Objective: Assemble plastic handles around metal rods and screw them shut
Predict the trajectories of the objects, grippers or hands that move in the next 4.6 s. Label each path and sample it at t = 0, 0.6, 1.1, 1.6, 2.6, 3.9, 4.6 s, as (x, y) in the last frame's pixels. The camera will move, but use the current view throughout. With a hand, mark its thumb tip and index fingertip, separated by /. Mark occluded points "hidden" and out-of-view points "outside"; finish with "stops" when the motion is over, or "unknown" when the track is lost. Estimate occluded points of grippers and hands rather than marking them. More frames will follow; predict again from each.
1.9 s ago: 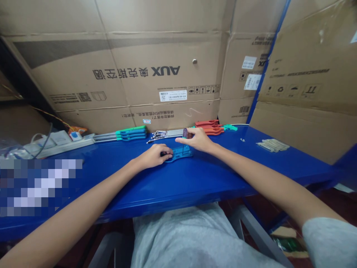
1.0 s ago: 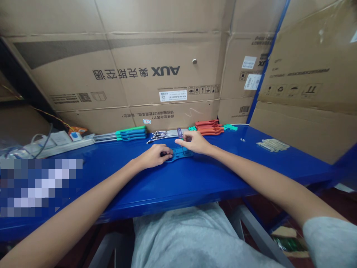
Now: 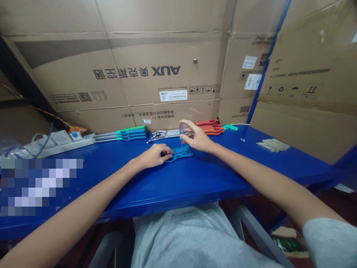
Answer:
right hand: (181, 136)/(178, 122) (179, 144)/(175, 126) (180, 142)/(175, 126) (180, 143)/(173, 127) (180, 139)/(176, 126) stops

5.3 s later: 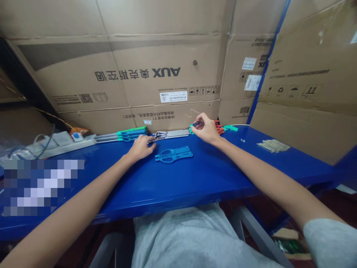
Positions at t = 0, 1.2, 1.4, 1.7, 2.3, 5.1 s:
small screwdriver with clear and green handle: (193, 127) (245, 118) (244, 118) (244, 119) (237, 121) hidden
left hand: (156, 145)/(157, 142) (146, 136)/(147, 138) (146, 136)/(147, 138) (147, 137)/(147, 138) (147, 137)/(148, 139) (154, 147)/(153, 149)
right hand: (191, 128)/(196, 123) (244, 119)/(247, 112) (242, 118)/(247, 113) (243, 120)/(245, 113) (234, 119)/(237, 114) unknown

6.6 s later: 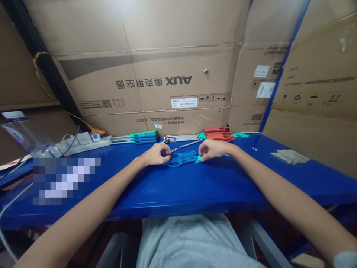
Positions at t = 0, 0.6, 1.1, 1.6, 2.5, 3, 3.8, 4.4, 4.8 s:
blue plastic handle shell: (184, 159) (184, 159) (184, 159) (184, 159) (182, 165) stops
small green plastic trigger: (198, 159) (184, 155) (184, 158) (182, 158) (181, 161) stops
left hand: (170, 155)/(170, 155) (178, 159)/(178, 161) (177, 160)/(177, 161) (177, 160)/(179, 157) (175, 160)/(176, 162) stops
right hand: (201, 161)/(202, 158) (188, 152)/(187, 154) (187, 155)/(185, 157) (186, 154)/(183, 156) (187, 161)/(184, 162) stops

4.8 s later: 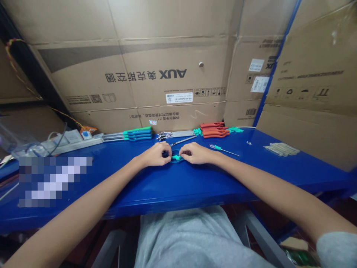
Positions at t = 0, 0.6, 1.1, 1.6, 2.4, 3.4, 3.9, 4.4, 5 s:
thin metal rod with spring: (184, 140) (180, 142) (178, 142) (177, 137) (176, 136) (178, 143) stops
left hand: (169, 157)/(170, 159) (165, 149)/(164, 149) (163, 151)/(163, 152) (165, 139)/(164, 142) (167, 137)/(167, 139) (176, 146)/(177, 143) (175, 145)/(175, 144) (176, 147)/(176, 146) (176, 148)/(176, 142)
right hand: (184, 156)/(179, 159) (183, 152)/(180, 155) (188, 148)/(183, 150) (189, 145)/(184, 140) (184, 139)/(185, 138) (182, 145)/(179, 144) (182, 145)/(181, 145) (182, 146)/(183, 148) (182, 143)/(182, 144)

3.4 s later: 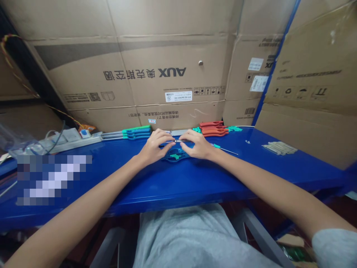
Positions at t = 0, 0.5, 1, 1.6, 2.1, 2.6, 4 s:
thin metal rod with spring: (177, 141) (177, 142) (178, 143) (177, 140) (176, 130) (187, 133) (176, 130)
left hand: (175, 144)/(176, 142) (174, 144)/(175, 143) (175, 146)/(175, 145) (175, 147)/(175, 141) (163, 139)/(170, 134) (173, 144)/(174, 137) (162, 137)/(160, 137)
right hand: (181, 144)/(179, 143) (181, 144)/(180, 143) (181, 144)/(183, 146) (181, 142)/(181, 142) (185, 133)/(184, 132) (183, 136)/(182, 133) (186, 137)/(188, 129)

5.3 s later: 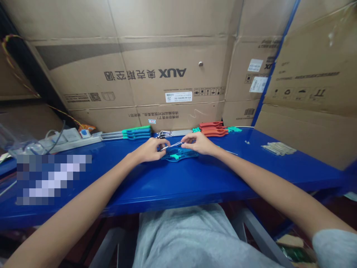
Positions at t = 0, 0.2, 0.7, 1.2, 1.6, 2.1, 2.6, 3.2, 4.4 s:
thin metal rod with spring: (173, 145) (175, 150) (178, 153) stops
left hand: (165, 150)/(171, 148) (164, 153)/(170, 153) (166, 156)/(171, 156) (164, 156)/(169, 157) (174, 159)/(173, 156) (176, 159)/(173, 156) (175, 159)/(172, 156) stops
right hand: (181, 147)/(182, 145) (182, 153)/(182, 150) (188, 156)/(185, 157) (187, 157)/(183, 157) (185, 157)/(182, 157) (183, 157)/(181, 157) stops

